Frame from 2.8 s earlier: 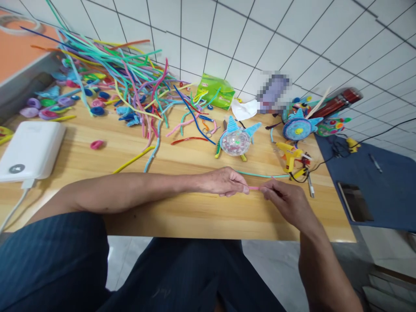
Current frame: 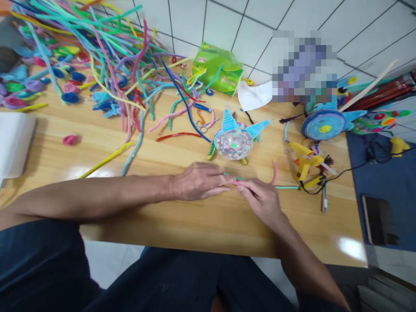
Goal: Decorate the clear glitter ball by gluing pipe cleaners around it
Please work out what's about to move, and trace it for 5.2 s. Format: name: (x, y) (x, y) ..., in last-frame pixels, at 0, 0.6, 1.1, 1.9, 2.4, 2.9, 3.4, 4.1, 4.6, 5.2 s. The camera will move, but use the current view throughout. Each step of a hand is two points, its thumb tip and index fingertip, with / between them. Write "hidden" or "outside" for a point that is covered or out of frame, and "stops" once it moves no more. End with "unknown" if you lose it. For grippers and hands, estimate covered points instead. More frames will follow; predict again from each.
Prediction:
pink pipe cleaner: (239, 184) (238, 184) (247, 179) (260, 179) (265, 177) (260, 194) (233, 182) (258, 189) stops
clear glitter ball with blue ears: (233, 142) (233, 142) (233, 142) (233, 142) (233, 142) (233, 142) (233, 142) (233, 143) (240, 136) (233, 141)
left hand: (227, 192)/(234, 180) (226, 194)/(238, 190) (226, 191)/(231, 189) (225, 174)/(222, 179) (227, 173)/(220, 176) (229, 181)/(221, 185) (230, 186)/(223, 189) (224, 155)/(222, 127) (233, 157)/(229, 124) (227, 159)/(226, 127)
right hand: (239, 185)/(233, 187) (236, 188)/(230, 191) (251, 181)/(244, 182) (285, 185)/(278, 188) (312, 194)/(299, 198) (306, 198)/(310, 176) (240, 187)/(231, 188) (241, 160)/(250, 146) (251, 150)/(255, 140) (245, 153)/(247, 144)

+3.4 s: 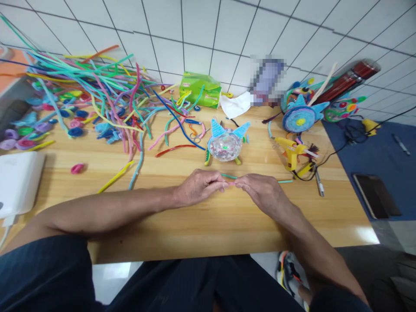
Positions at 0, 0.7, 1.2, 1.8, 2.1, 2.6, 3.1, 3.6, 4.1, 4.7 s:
pink pipe cleaner: (233, 184) (257, 186) stops
yellow hot glue gun: (291, 148) (291, 148) (291, 148) (291, 148) (291, 148) (291, 148) (292, 150) (292, 150) (309, 143) (300, 144)
left hand: (229, 184)/(223, 189) (219, 160)/(213, 135) (227, 158)/(218, 131) (222, 162)/(216, 135) (222, 161)/(216, 135) (222, 160)/(214, 135) (222, 161)/(213, 134) (223, 163)/(214, 134) (225, 162)/(220, 133) (220, 150)/(212, 126)
right hand: (239, 184)/(231, 187) (235, 160)/(240, 147) (240, 150)/(243, 141) (237, 154)/(237, 145) (252, 156)/(252, 154) (289, 167)/(298, 162) (284, 162)/(287, 162) (280, 158)/(286, 161) (291, 152)/(290, 149) (283, 153)/(280, 147)

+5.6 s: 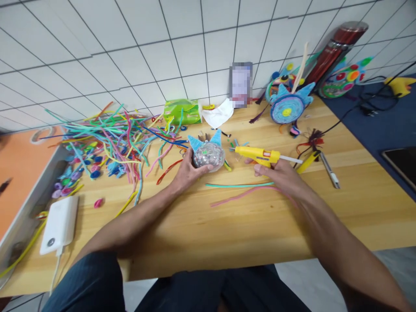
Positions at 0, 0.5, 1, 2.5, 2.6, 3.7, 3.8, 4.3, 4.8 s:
left hand: (213, 165)/(202, 147) (211, 166)/(200, 153) (211, 167)/(200, 151) (212, 173)/(200, 153) (212, 173)/(200, 153) (216, 174)/(206, 146) stops
right hand: (253, 165)/(249, 164) (253, 164)/(257, 169) (256, 161)/(260, 167) (251, 168)/(247, 169) (251, 168)/(248, 169) (254, 165)/(253, 164) (254, 164)/(253, 163) stops

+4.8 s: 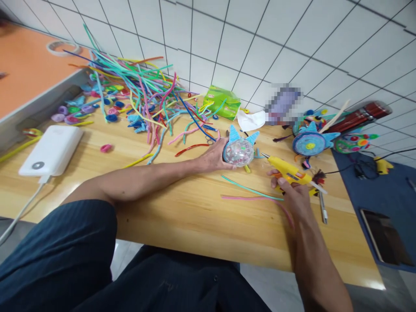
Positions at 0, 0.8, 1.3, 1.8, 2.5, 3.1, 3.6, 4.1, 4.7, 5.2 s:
yellow hot glue gun: (289, 171) (288, 173) (276, 182) (283, 178) (250, 186) (236, 187) (233, 185) (231, 183) stops
left hand: (236, 169)/(234, 141) (236, 169)/(236, 143) (237, 169)/(235, 142) (236, 132)/(233, 139) (230, 170)/(234, 145) (231, 166)/(234, 146) stops
right hand: (276, 176)/(274, 171) (274, 179)/(272, 173) (264, 186)/(261, 185) (269, 183)/(264, 179) (250, 193)/(245, 179) (240, 195)/(236, 182) (240, 197)/(232, 179) (237, 196)/(230, 179) stops

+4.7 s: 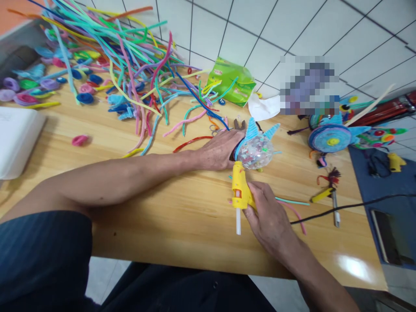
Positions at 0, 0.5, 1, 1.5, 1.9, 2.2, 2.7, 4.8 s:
yellow hot glue gun: (240, 186) (241, 186) (241, 186) (241, 185) (241, 186) (242, 186) (243, 187) (315, 178)
right hand: (249, 203)/(241, 183) (247, 202)/(241, 183) (248, 202)/(241, 183) (248, 202)/(241, 184) (248, 202)/(242, 185) (248, 202)/(242, 186) (249, 204)/(243, 186) (314, 183)/(293, 182)

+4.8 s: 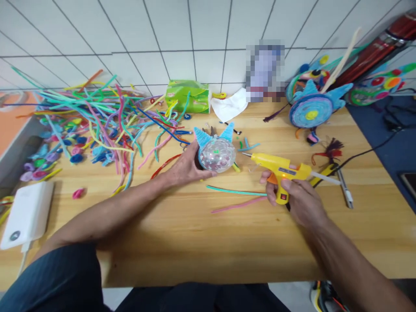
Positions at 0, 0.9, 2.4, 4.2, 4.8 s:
yellow hot glue gun: (281, 169) (271, 163) stops
right hand: (278, 176)/(265, 177) (271, 170)/(257, 178) (269, 170)/(255, 178) (271, 170)/(260, 181) (271, 170)/(261, 181)

